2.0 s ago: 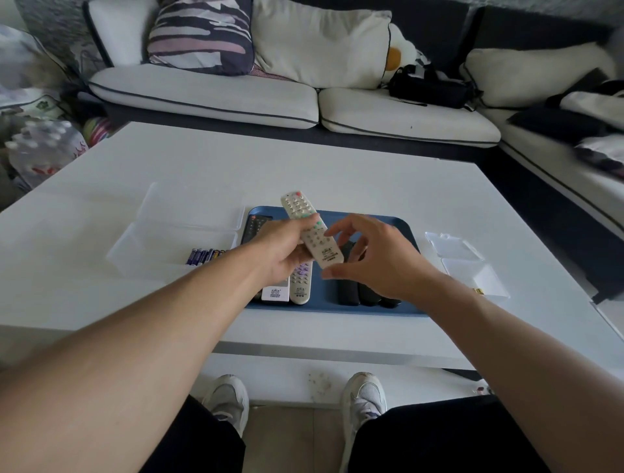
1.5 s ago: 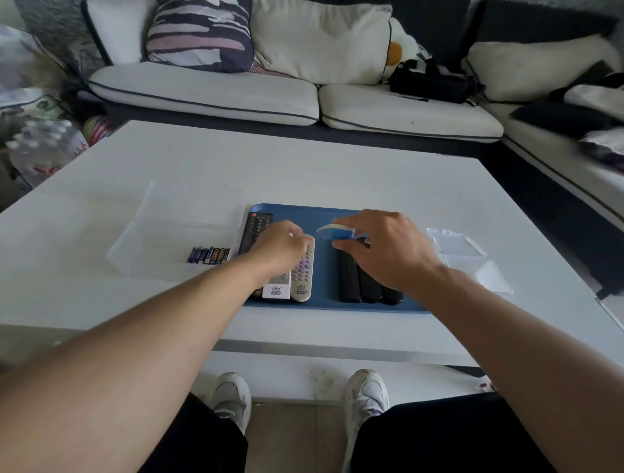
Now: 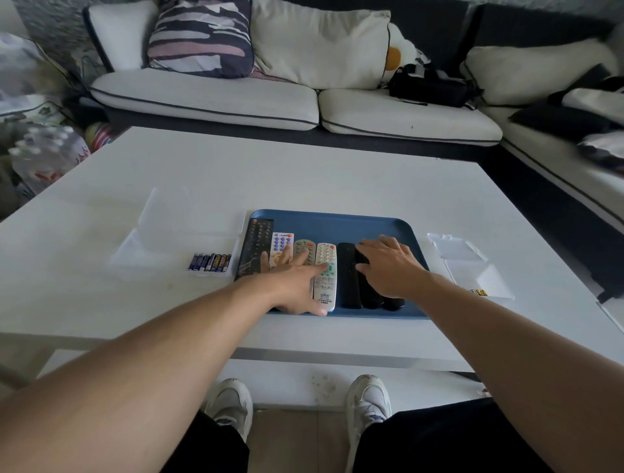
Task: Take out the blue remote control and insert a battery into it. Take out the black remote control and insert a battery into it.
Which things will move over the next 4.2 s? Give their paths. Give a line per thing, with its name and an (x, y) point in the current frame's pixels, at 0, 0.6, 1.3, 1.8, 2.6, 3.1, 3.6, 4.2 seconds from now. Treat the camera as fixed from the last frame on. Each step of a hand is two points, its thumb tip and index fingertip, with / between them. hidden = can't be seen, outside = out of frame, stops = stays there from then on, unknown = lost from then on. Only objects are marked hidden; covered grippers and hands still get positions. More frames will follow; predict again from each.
slim black remote control: (348, 276) (348, 276) (345, 269) (339, 231) (301, 192) (311, 198) (310, 207) (316, 222)
black remote battery cover: hidden hidden hidden hidden (336, 213) (341, 216) (342, 225) (336, 332)
left hand: (328, 311)/(327, 261) (333, 306)/(327, 262) (332, 309)/(325, 262) (363, 260)/(339, 255) (320, 217)/(321, 210) (329, 222)/(327, 214) (317, 216)/(321, 217) (313, 216)/(323, 227)
right hand: (359, 262)/(357, 246) (350, 252)/(354, 262) (341, 239)/(345, 230) (331, 206)/(331, 193) (334, 211)/(341, 225) (342, 215)/(345, 222) (336, 236)/(343, 213) (333, 343)/(336, 317)

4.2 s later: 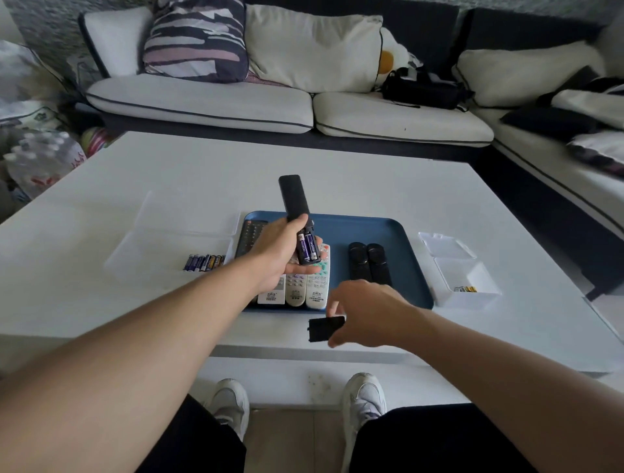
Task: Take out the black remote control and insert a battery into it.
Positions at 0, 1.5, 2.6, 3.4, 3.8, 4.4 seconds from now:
slim black remote control: (299, 219) (317, 232) (325, 229) (323, 228) (325, 235) (317, 224)
purple battery: (311, 246) (323, 263) (331, 266) (329, 244) (340, 254) hidden
purple battery: (302, 248) (317, 264) (323, 268) (312, 255) (307, 265) (311, 256)
left hand: (304, 216)/(314, 227) (313, 225)/(332, 249) (322, 222)/(339, 242) (318, 217)/(329, 239) (319, 227)/(329, 243) (312, 225)/(321, 234)
right hand: (324, 340)/(327, 315) (312, 280)/(317, 247) (322, 246)/(330, 249) (337, 233)/(329, 241) (312, 260)/(307, 256) (307, 262)/(301, 251)

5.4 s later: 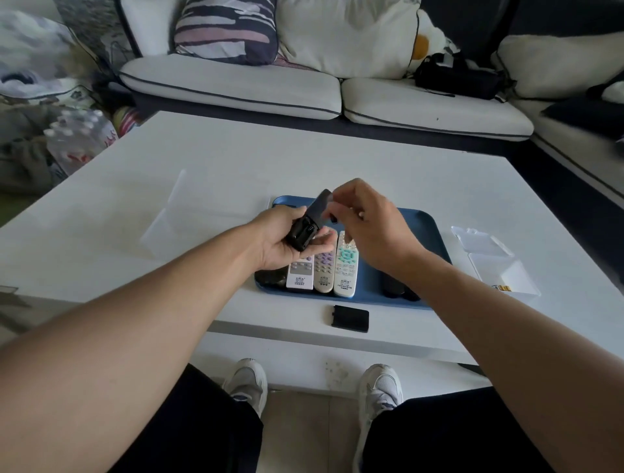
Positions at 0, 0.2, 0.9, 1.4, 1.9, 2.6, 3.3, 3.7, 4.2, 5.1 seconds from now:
slim black remote control: (309, 220) (278, 201) (168, 184) (135, 188) (116, 185) (128, 186) (272, 190) (388, 230) (427, 235) (411, 231)
purple battery: hidden (355, 233) (267, 240) (211, 245) stops
purple battery: (346, 234) (347, 233) (241, 224) hidden hidden hidden (208, 241) stops
left hand: (305, 212)/(322, 224) (271, 194)/(289, 206) (160, 194)/(178, 191) (132, 201)/(153, 199) (111, 200)/(133, 193) (121, 199)/(142, 196) (266, 188)/(279, 198) (384, 230)/(388, 229) (426, 233)/(426, 232) (412, 231)/(412, 229)
right hand: (334, 203)/(333, 202) (339, 221)/(331, 219) (240, 228)/(247, 232) (214, 238)/(216, 241) (192, 229)/(197, 237) (213, 240)/(213, 242) (347, 190)/(336, 191) (499, 246)/(483, 245) (499, 282)/(505, 278) (486, 286)/(490, 284)

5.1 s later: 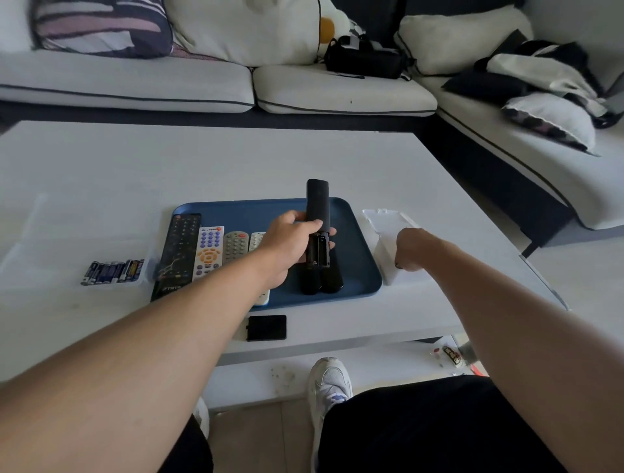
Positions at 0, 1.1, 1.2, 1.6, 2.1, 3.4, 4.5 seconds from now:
slim black remote control: (318, 223) (235, 220) (238, 220) (240, 221) (224, 213) (230, 208) (224, 208)
black remote battery cover: (266, 328) (266, 328) (266, 328) (266, 328) (266, 328) (266, 328) (261, 231)
gold battery: hidden (235, 229) (236, 239) (239, 246) (233, 239) (250, 239) (237, 222)
gold battery: hidden hidden hidden hidden (263, 208) (256, 235) (242, 217)
left hand: (318, 223)/(320, 220) (222, 213)/(239, 222) (225, 214)/(244, 222) (245, 228)/(257, 228) (230, 222)/(240, 221) (251, 225)/(246, 217) (223, 201)/(233, 212)
right hand: (403, 262)/(406, 260) (238, 223)/(246, 216) (238, 231)/(239, 223) (241, 226)/(255, 215) (257, 214)/(262, 210) (258, 254)/(278, 235) (252, 246)/(272, 227)

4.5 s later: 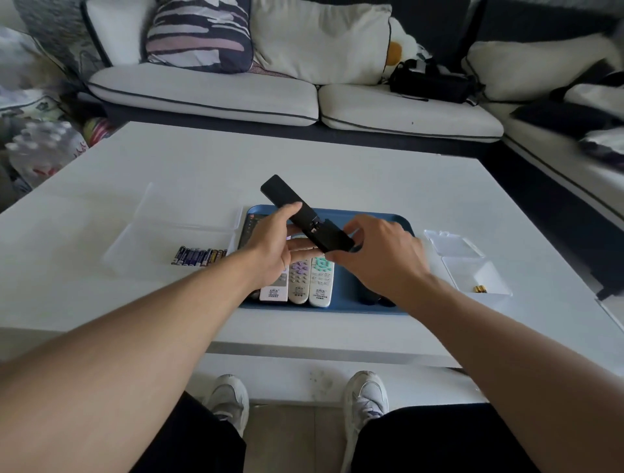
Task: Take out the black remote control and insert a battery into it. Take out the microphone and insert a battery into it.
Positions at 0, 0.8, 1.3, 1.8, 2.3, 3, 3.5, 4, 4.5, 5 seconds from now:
slim black remote control: (301, 213) (311, 212) (332, 215) (381, 241) (351, 261) (345, 271) stops
black remote battery cover: (334, 237) (336, 233) (348, 232) hidden hidden hidden hidden hidden hidden hidden
black microphone: (369, 294) (369, 294) (369, 294) (369, 294) (369, 294) (372, 267) (358, 263) (341, 201) (328, 197) (320, 206)
black microphone battery cover: hidden hidden hidden hidden hidden hidden hidden (360, 232) (341, 231) (343, 231)
left hand: (303, 206)/(311, 217) (324, 227)/(324, 222) (339, 226)/(335, 225) (326, 293)/(323, 252) (331, 292)/(320, 252) (339, 294)/(340, 255) (340, 305)/(344, 274) (342, 206)/(336, 213) (327, 204)/(314, 202) (321, 212)/(310, 207)
right hand: (327, 250)/(345, 235) (342, 236)/(338, 244) (350, 231)/(340, 236) (379, 242)/(374, 243) (347, 285)/(348, 284) (362, 278)/(373, 282) (362, 274)/(363, 261) (348, 224)/(353, 212) (336, 223)/(332, 230) (336, 242)/(340, 225)

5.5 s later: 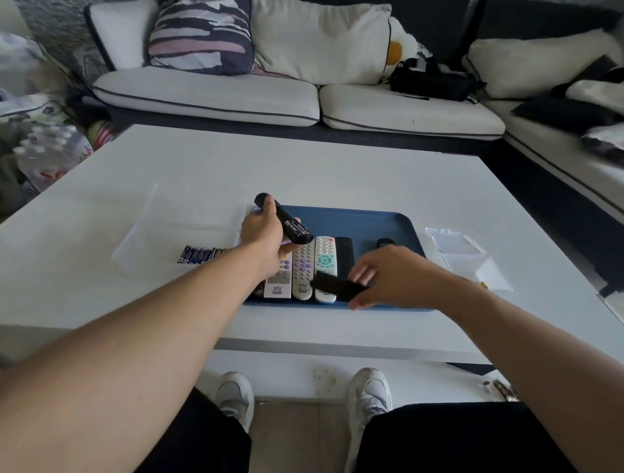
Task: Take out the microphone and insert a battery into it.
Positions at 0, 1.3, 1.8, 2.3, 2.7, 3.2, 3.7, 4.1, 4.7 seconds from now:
black microphone: (284, 218) (329, 224) (336, 234) (331, 221) (323, 215) (323, 229) (322, 225) (319, 216) (328, 223)
black microphone battery cover: (338, 287) (347, 326) stops
purple battery: (299, 230) (338, 248) (341, 270) (341, 258) (335, 250) (329, 262) (331, 257) (348, 230) hidden
left hand: (270, 198)/(282, 211) (328, 215)/(336, 205) (343, 225)/(346, 209) (333, 216)/(328, 190) (323, 211)/(316, 185) (326, 220)/(328, 201) (327, 220)/(321, 193) (322, 200)/(322, 196) (326, 214)/(337, 226)
right hand: (349, 308)/(351, 284) (336, 252)/(329, 234) (330, 261)/(338, 249) (329, 251)/(338, 245) (325, 241)/(329, 231) (319, 244)/(326, 246) (325, 240)/(335, 239) (350, 219)/(346, 228) (312, 249)/(308, 248)

